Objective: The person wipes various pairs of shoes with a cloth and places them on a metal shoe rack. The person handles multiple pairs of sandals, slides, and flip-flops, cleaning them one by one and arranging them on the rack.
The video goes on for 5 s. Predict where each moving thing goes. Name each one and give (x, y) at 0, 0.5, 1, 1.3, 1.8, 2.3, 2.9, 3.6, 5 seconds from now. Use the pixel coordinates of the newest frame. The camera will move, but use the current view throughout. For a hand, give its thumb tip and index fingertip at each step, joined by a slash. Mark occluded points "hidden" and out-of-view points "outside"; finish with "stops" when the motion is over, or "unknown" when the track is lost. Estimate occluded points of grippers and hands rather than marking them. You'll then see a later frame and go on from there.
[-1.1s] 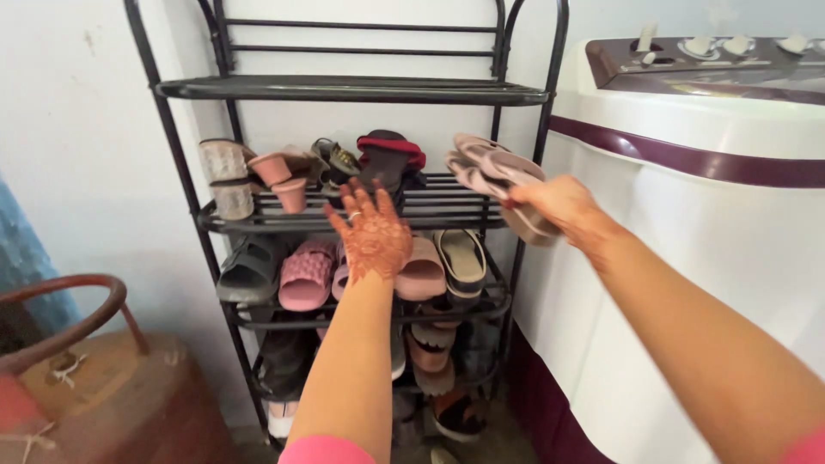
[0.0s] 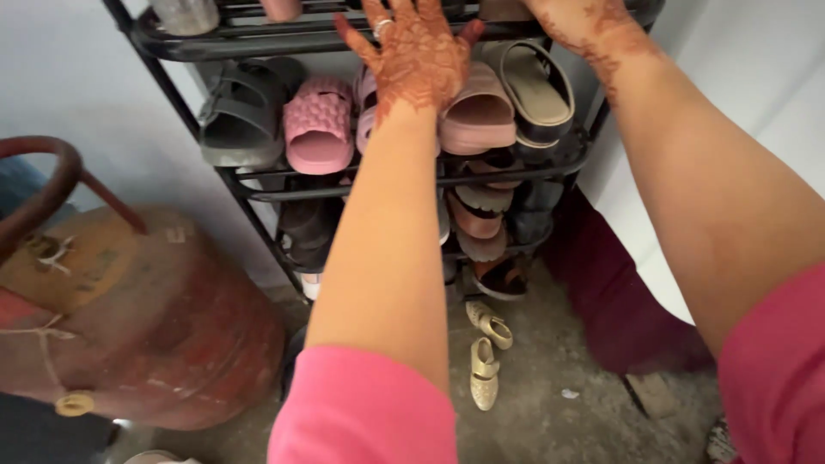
small cream strap shoe: (483, 375) (483, 375) (483, 375) (483, 375) (481, 393) outside outside (413, 457) (404, 463)
small cream strap shoe: (489, 324) (489, 324) (489, 324) (493, 324) (497, 325) (456, 414) (465, 422) (476, 432) (476, 432)
crumpled beige cloth: hidden hidden hidden outside outside outside outside (414, 428) (392, 462)
left hand: (473, 30)/outside (490, 45)/outside (484, 102)/(444, 45) (448, 357)/(433, 304) outside/(408, 450) outside (438, 414)/(421, 394) outside/(402, 441) outside

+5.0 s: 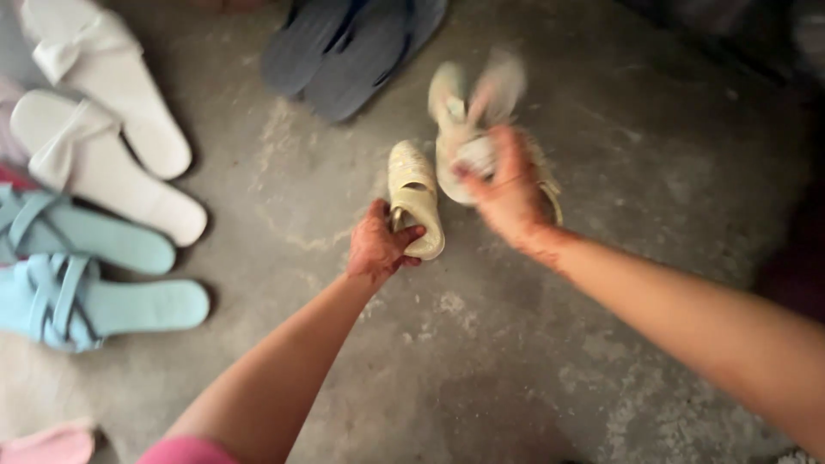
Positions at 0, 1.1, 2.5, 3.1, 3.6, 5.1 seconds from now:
small cream strap shoe: (414, 200) hidden (505, 222) (447, 191) (446, 206) (388, 221)
small cream strap shoe: (545, 191) (545, 191) (545, 191) (545, 191) (545, 191) (484, 257)
crumpled beige cloth: (474, 126) (462, 184) outside (695, 295) (658, 260) outside
left hand: (418, 230)/(400, 211) (438, 207)/(410, 143) (513, 219)/(459, 161) (438, 205)/(414, 214) (453, 239)/(419, 228) (435, 247)/(402, 172)
right hand: (457, 198)/(472, 159) (439, 179)/(403, 106) (592, 249)/(563, 211) (614, 209)/(615, 178) (571, 203)/(581, 186) (638, 236)/(618, 203)

